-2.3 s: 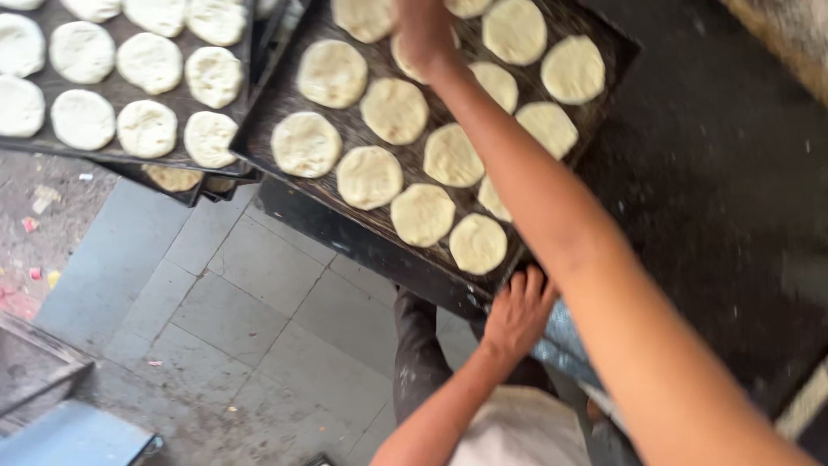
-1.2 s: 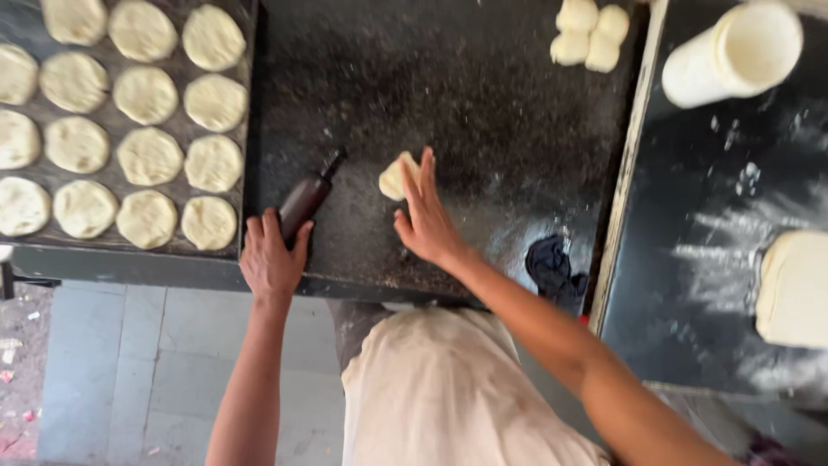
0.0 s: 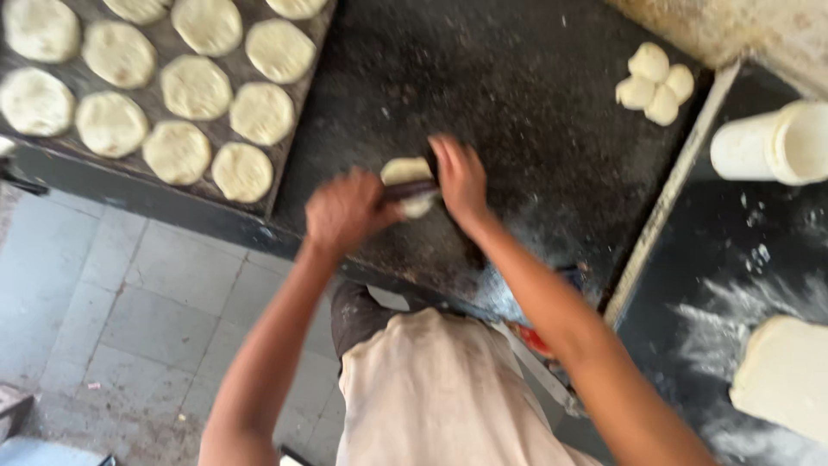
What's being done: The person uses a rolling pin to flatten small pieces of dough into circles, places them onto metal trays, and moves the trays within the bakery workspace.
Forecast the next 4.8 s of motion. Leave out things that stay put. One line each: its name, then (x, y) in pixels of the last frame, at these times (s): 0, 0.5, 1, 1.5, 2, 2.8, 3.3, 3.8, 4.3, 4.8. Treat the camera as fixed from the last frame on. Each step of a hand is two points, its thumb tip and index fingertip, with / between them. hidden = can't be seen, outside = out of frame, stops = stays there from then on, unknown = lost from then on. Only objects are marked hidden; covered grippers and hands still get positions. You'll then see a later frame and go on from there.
dark wooden rolling pin: (404, 190) (389, 181) (374, 173) (366, 230) (363, 214) (336, 175) (369, 204) (390, 142) (390, 122) (493, 196)
metal tray of dough circles: (162, 71) (162, 71) (162, 71) (183, 75) outside outside hidden hidden hidden hidden
small dough piece: outside outside outside outside (52, 7) hidden hidden hidden hidden hidden
small dough piece: (408, 185) (341, 189) (228, 64) outside outside hidden hidden hidden hidden hidden
small dough piece: (634, 92) (634, 92) (634, 92) (634, 92) (634, 92) (634, 92) (634, 92) (634, 92) (540, 147) (433, 220)
left hand: (396, 202)/(367, 181) (339, 210)/(313, 189) (353, 206)/(346, 172) (263, 201)/(219, 214) outside (243, 190)/(224, 146) (354, 221)/(353, 178) (349, 146)/(356, 107) (352, 132)/(358, 96) (459, 204)/(472, 176)
right hand: (432, 142)/(431, 133) (330, 168)/(327, 165) unknown

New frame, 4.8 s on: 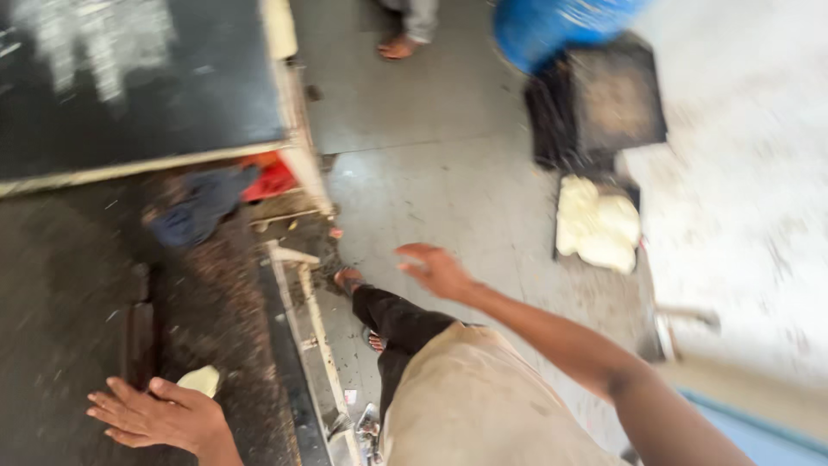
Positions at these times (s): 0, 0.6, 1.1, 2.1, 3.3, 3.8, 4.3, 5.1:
stack of worn metal trays: (611, 101) (611, 101) (611, 101) (570, 226) (573, 286) (616, 223) (548, 313) (432, 460)
left hand: (158, 379)/(124, 379) (530, 312)/(527, 285) (608, 285)/(604, 260) (617, 205)/(590, 189) (544, 252)/(529, 266) (582, 197)/(552, 202) (524, 318)/(519, 322) outside
right hand: (403, 278)/(399, 262) (632, 373)/(637, 362) (669, 353)/(670, 344) (675, 293)/(656, 293) (686, 304)/(669, 314) (722, 242)/(706, 252) (676, 301)/(652, 290) (487, 404)/(491, 399)

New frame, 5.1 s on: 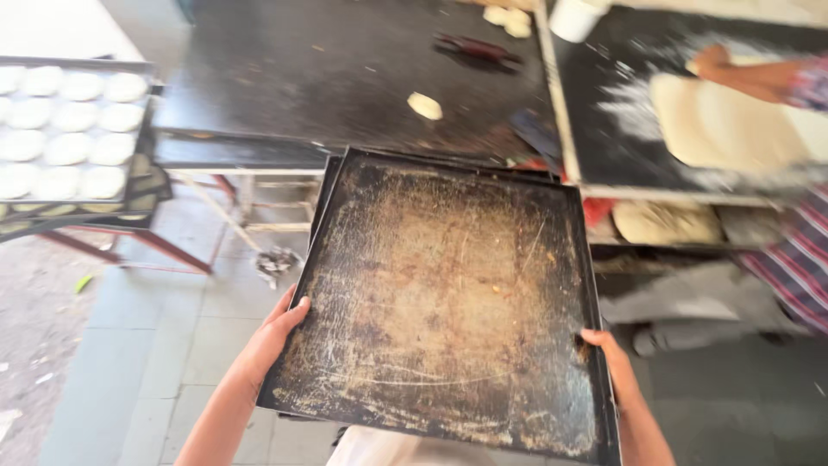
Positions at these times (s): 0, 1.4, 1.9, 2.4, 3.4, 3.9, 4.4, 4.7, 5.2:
dark wooden rolling pin: (476, 49) (476, 49) (476, 49) (476, 49) (403, 104) (424, 116) (421, 130) (380, 124) (394, 132)
stack of worn metal trays: (446, 291) (175, 163) stops
small dough piece: (424, 106) (424, 106) (437, 106) (434, 133) (427, 121) (420, 136) (420, 136) (410, 137) (306, 136)
left hand: (302, 294)/(308, 277) (269, 149)/(263, 135) (405, 100)/(400, 86) (446, 111)/(457, 78) (391, 177)/(372, 155) (400, 181)/(389, 159) (411, 170)/(388, 160) (384, 181)/(360, 174) (397, 185)/(384, 176)
right hand: (579, 329)/(565, 342) (400, 155)/(404, 137) (437, 135)/(435, 112) (444, 157)/(431, 140) (427, 169)/(418, 132) (418, 126)/(412, 122) (418, 129)/(411, 126) (408, 148)/(407, 135) (318, 156)/(305, 151)

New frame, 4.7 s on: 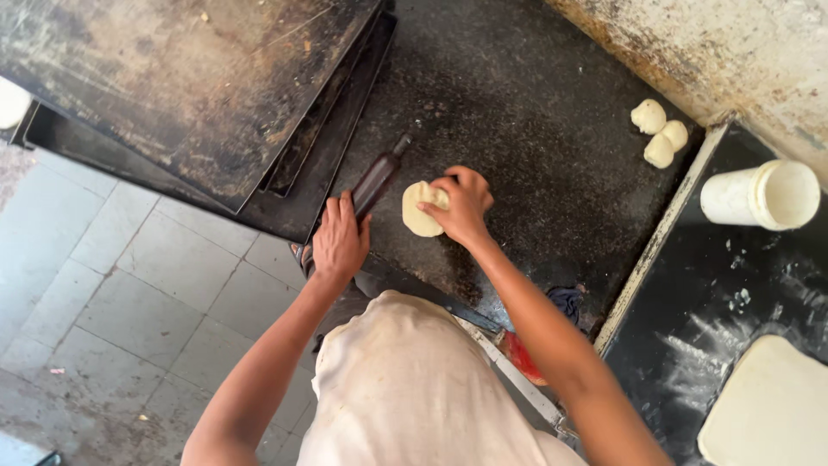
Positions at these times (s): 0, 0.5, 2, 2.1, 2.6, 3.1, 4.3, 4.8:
dark wooden rolling pin: (373, 185) (419, 192) (430, 139) (437, 134) (437, 153) (447, 188) (431, 183) (462, 185)
small dough piece: (423, 208) (257, 143) (335, 143) stops
small dough piece: (648, 116) (648, 116) (529, 156) (494, 175) (458, 185) (455, 188) (423, 3) (297, 132)
left hand: (373, 224)/(353, 198) (393, 231)/(387, 211) (408, 158)/(412, 124) (410, 158)/(415, 124) (411, 173)/(416, 138) (437, 192)/(426, 165) (418, 204)/(423, 169) (432, 208)/(445, 170)
right hand: (432, 204)/(442, 190) (279, 166)/(270, 148) (536, 166)/(544, 147) (484, 189)/(494, 170) (443, 201)/(461, 167) (490, 162)/(489, 155) outside (327, 94)/(321, 108)

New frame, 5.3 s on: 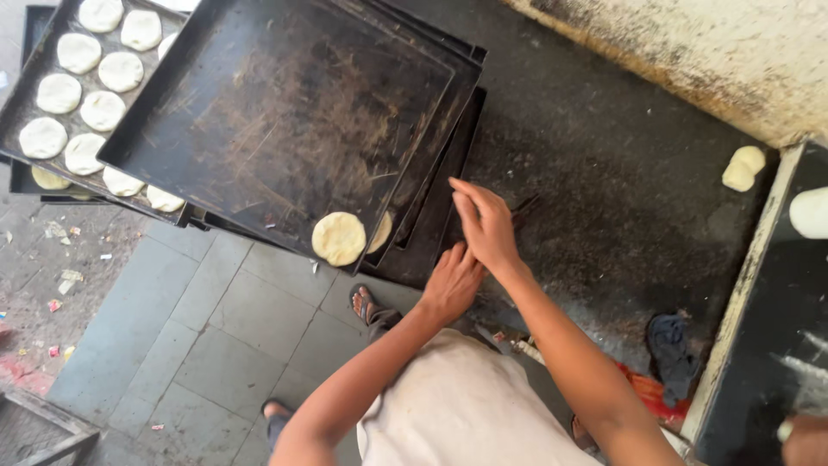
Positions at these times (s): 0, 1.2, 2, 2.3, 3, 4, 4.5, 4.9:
dark wooden rolling pin: (507, 217) (508, 234) (502, 250) (494, 257) (508, 225) (547, 210) (557, 225) (516, 201)
dark metal tray: (285, 116) (302, 109) (331, 116) stops
small dough piece: (739, 176) (739, 176) (739, 176) (739, 176) (711, 189) (586, 229) (586, 229) (566, 228)
left hand: (472, 274)/(479, 253) (261, 202)/(268, 198) (287, 313)/(284, 293) (455, 315)/(460, 294) (521, 240)/(507, 211) (551, 230)/(529, 213) (563, 227)/(536, 199) (519, 226)/(498, 216)
right hand: (460, 200)/(455, 183) (516, 241)/(532, 208) (518, 262)/(535, 227) (628, 218)/(643, 203) (670, 217)/(686, 196) (580, 232)/(578, 229) (600, 195)/(597, 190) (559, 218)/(567, 210)

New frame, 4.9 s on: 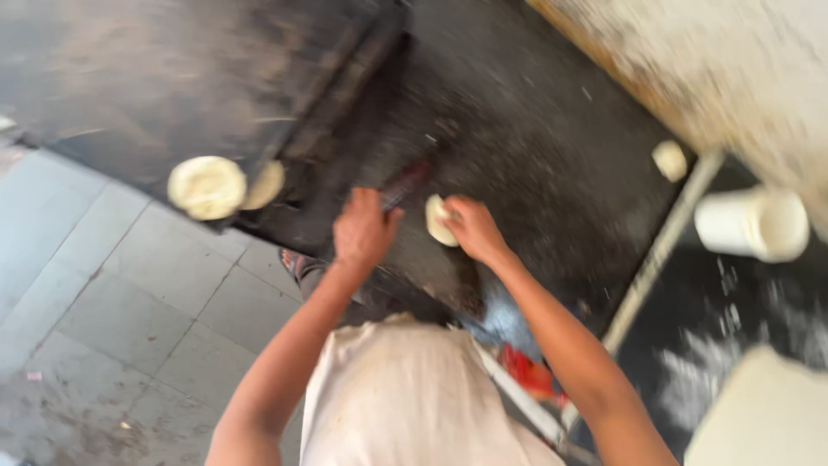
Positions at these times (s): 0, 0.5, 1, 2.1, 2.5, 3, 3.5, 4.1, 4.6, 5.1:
dark wooden rolling pin: (402, 184) (398, 194) (385, 196) (395, 188) (403, 191) (443, 203) (440, 240) (176, 309) (194, 271) (316, 219)
small dough piece: (441, 220) (122, 132) (124, 125) (124, 125) (124, 125) (124, 125) (124, 125) (124, 125) (124, 125) hidden
small dough piece: (669, 160) (669, 160) (669, 160) (494, 202) (473, 216) (510, 208) (510, 208) outside outside hidden
left hand: (398, 212)/(377, 198) (380, 225)/(378, 205) (369, 219)/(362, 200) (395, 206)/(375, 177) (398, 219)/(382, 188) (439, 215)/(425, 184) (429, 258)/(419, 228) (181, 319)/(145, 313) (183, 287)/(165, 269) (313, 236)/(293, 212)
right hand: (437, 208)/(447, 201) (132, 137)/(128, 134) (318, 172)/(318, 149) (471, 206)/(493, 181) (432, 234)/(462, 198) (492, 172)/(493, 161) (496, 201)/(513, 183) (67, 85)/(75, 81) (262, 95)/(269, 102) (626, 183)/(627, 184)

